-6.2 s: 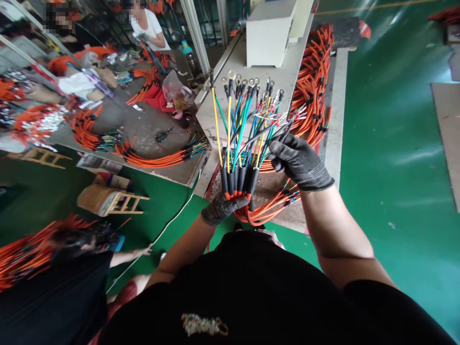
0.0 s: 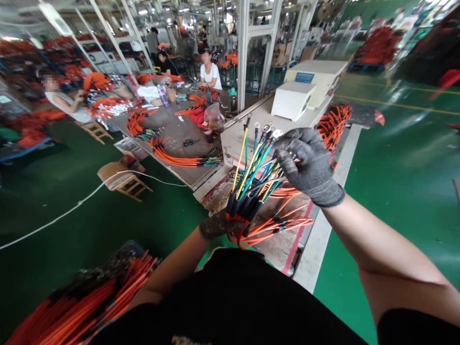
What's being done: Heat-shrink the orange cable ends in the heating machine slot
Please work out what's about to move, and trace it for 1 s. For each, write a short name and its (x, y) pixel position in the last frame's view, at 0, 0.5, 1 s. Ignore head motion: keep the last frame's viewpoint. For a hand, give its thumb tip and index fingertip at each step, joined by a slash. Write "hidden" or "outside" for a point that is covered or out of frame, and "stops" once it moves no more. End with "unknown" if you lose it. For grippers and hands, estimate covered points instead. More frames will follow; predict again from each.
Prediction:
right hand: (279, 154)/(268, 149) (271, 154)/(263, 146) (263, 155)/(259, 155)

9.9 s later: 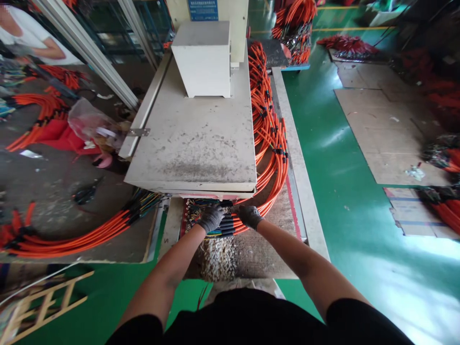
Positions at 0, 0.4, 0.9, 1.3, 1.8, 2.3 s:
left hand: (224, 216)/(224, 216) (227, 216)/(227, 209) (228, 215)/(227, 207) (228, 215)/(228, 207) (223, 215)/(224, 216) (224, 214)/(226, 214)

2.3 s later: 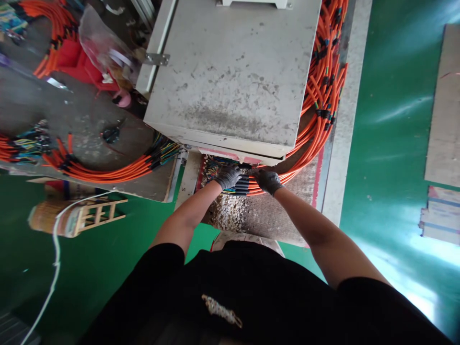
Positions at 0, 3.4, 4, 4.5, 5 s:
left hand: (240, 177)/(241, 177) (242, 183)/(242, 183) (241, 185)/(239, 187) (240, 187)/(241, 188) (243, 188)/(243, 189)
right hand: (254, 176)/(252, 175) (254, 180)/(253, 180) (253, 184)/(252, 182) stops

